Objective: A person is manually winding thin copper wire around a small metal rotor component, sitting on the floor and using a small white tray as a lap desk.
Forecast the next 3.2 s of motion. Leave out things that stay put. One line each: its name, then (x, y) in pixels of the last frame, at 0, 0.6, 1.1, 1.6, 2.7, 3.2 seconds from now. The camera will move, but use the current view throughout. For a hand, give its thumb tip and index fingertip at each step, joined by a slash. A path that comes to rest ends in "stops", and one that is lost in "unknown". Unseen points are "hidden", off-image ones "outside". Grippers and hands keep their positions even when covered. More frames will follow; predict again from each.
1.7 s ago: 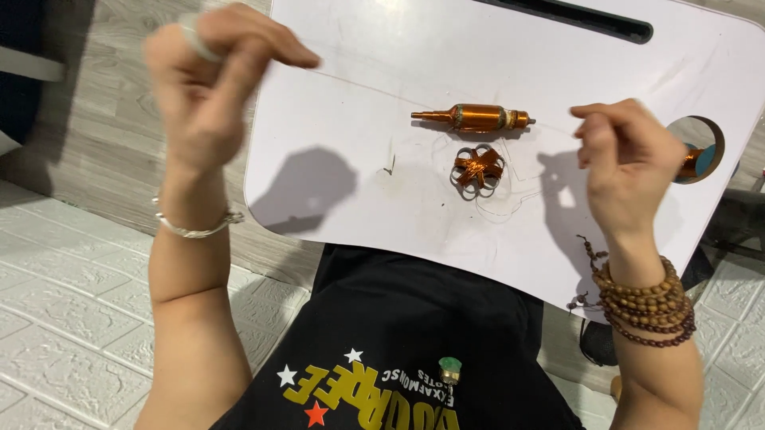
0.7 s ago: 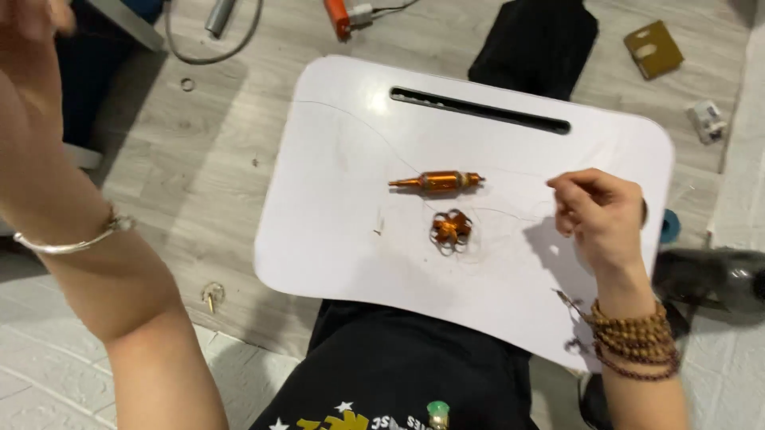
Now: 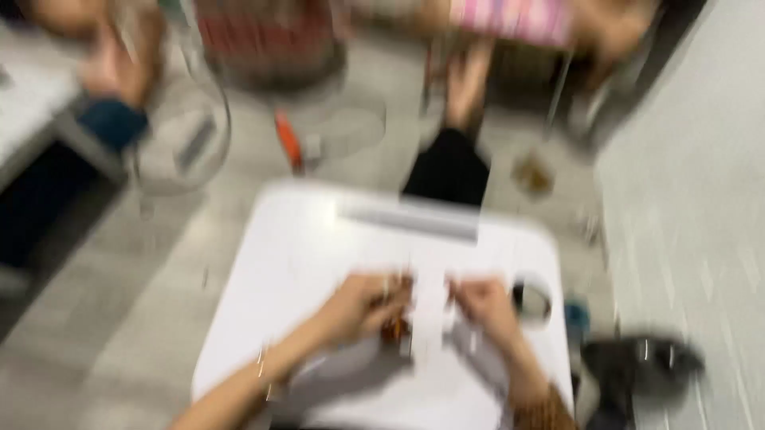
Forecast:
thin copper wire: (439, 301) (423, 299) (435, 276) (416, 260) (432, 275) (404, 269)
left hand: (406, 298)/(405, 298) (416, 304)/(404, 308) (412, 298)/(399, 301) (373, 257)/(371, 262) (385, 263)/(382, 258) (343, 241)/(347, 231)
right hand: (451, 273)/(450, 303) (428, 308)/(419, 300) (472, 267)/(461, 267) (473, 271)/(469, 267) (480, 292)/(473, 283) (481, 303)/(476, 294)

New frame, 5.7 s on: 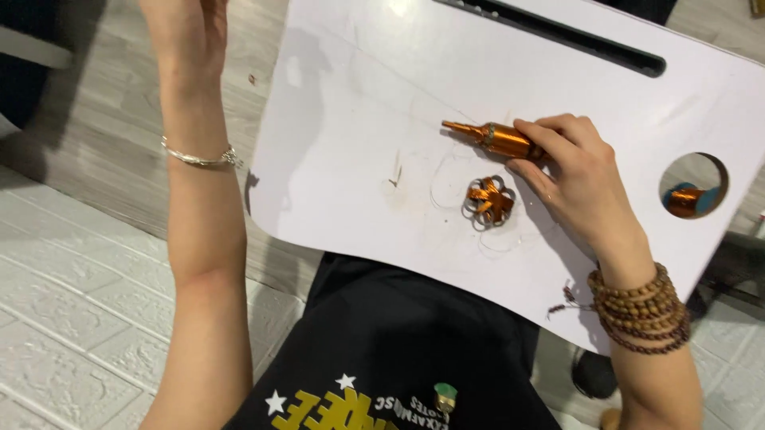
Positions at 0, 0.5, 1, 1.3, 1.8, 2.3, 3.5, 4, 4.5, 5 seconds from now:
copper-wound rotor with shaft: (504, 141) (505, 142) (504, 139) (511, 141) (511, 141) (504, 150) (493, 143) (479, 141) (505, 127) (529, 134)
thin copper wire: hidden hidden (367, 90) (366, 79) (557, 183) (589, 157) (577, 177) (572, 128) (412, 103) (369, 75)
right hand: (511, 164)/(514, 122) (524, 167)/(530, 140) (536, 185)/(536, 164) (525, 251)/(521, 230) (699, 206)/(669, 218) outside/(739, 185) (678, 223)/(689, 216) (590, 162)/(583, 142) (532, 145)/(540, 124) (560, 153)/(568, 131)

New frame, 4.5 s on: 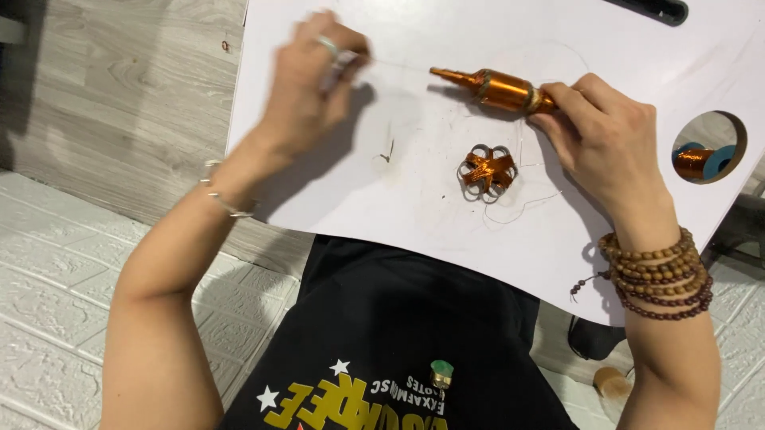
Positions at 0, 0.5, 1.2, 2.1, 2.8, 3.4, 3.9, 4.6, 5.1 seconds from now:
copper-wound rotor with shaft: (504, 91) (534, 99) (540, 94) (537, 102) (543, 105) (546, 107) (525, 101) (525, 101) (489, 68)
thin copper wire: (404, 64) (358, 34) (292, 84) (354, 81) (450, 68) (330, 73) (491, 55) (473, 29) (562, 58)
left hand: (356, 62)/(367, 59) outside (487, 103)/(500, 53) (514, 89)/(503, 83) (439, 57)/(424, 57) (469, 70)/(438, 79) (465, 33)/(426, 32) (479, 149)/(445, 122) (505, 91)/(512, 45)
right hand: (533, 111)/(542, 87) (562, 120)/(572, 95) (566, 116)/(576, 92) (546, 123)/(567, 100) (558, 118)/(571, 99) (563, 118)/(572, 92) (569, 121)/(580, 83) (551, 50)/(535, 71) outside/(705, 1)

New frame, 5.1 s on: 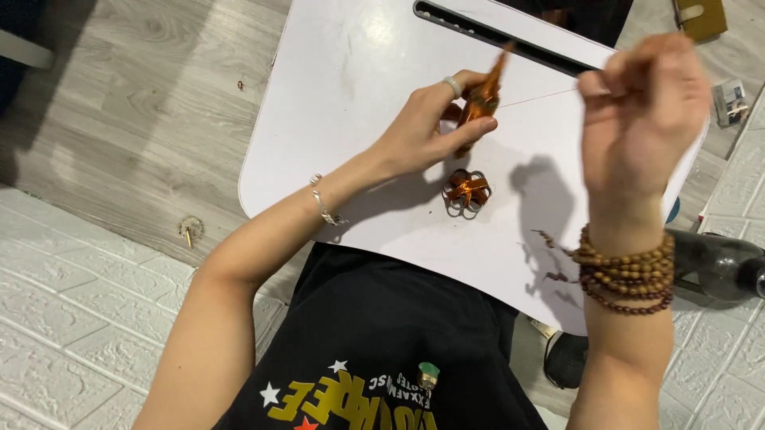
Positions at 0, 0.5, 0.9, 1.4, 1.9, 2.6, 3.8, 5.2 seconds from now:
copper-wound rotor with shaft: (480, 105) (507, 137) (505, 139) (515, 153) (504, 153) (499, 175) (543, 144) (507, 123)
thin copper wire: (538, 98) (589, 137) (542, 146) (544, 172) (510, 185) (519, 182) (636, 146) hidden
left hand: (493, 124)/(498, 89) (505, 157)/(534, 126) (512, 158)/(529, 119) (504, 165)/(541, 131) (504, 172)/(532, 152) (491, 165)/(526, 153) (546, 151)/(584, 124) (513, 141)/(550, 99)
right hand: (658, 51)/(636, 64) (730, 107)/(702, 122) (668, 182)/(716, 173) (548, 187)/(542, 173) (524, 189)/(507, 194) (538, 176)/(518, 183) (739, 126)/(733, 130) unknown

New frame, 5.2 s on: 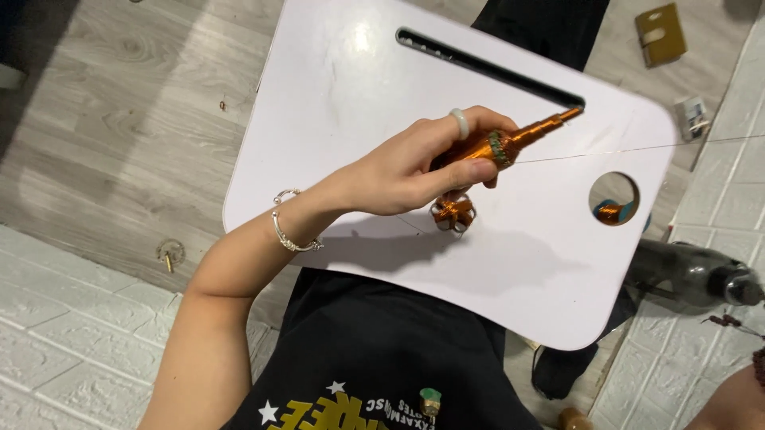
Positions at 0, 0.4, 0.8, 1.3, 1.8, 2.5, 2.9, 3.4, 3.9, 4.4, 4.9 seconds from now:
copper-wound rotor with shaft: (484, 153) (432, 134) (358, 118) (325, 90) (352, 95) (339, 103) stops
thin copper wire: hidden hidden hidden (522, 112) (592, 284) (609, 278) (576, 269) (553, 247) (557, 222) (541, 192) (537, 230)
left hand: (489, 169)/(517, 133) (437, 145)/(463, 106) (357, 124)/(376, 84) (332, 99)/(335, 67) (356, 112)/(354, 71) (580, 261)/(585, 260) (561, 266)/(576, 263) (532, 250)/(532, 262) (507, 229)/(515, 237) (500, 194)/(515, 189) (520, 227)/(527, 226)

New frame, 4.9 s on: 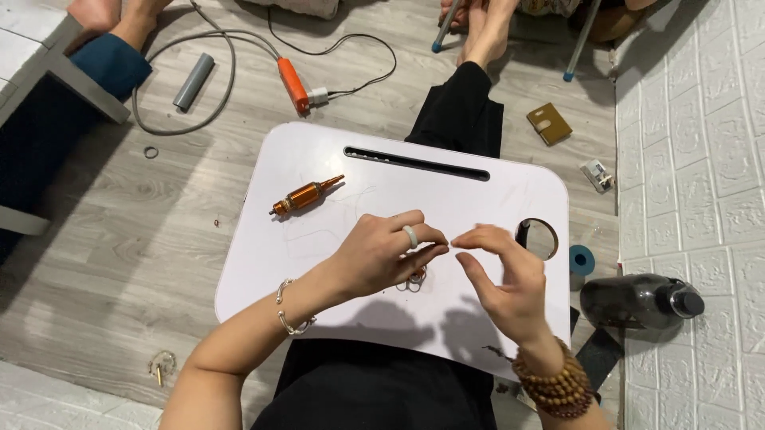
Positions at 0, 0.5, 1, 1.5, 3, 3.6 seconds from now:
left hand: (438, 246)/(441, 243) (434, 249)/(436, 248) (431, 245)/(429, 243) (413, 228)/(414, 229) (441, 252)/(449, 250) (433, 246)/(439, 248)
right hand: (457, 251)/(457, 241) (440, 260)/(447, 262) (445, 263)/(450, 264) (469, 246)/(470, 248) (458, 252)/(460, 258) (466, 245)/(467, 250)

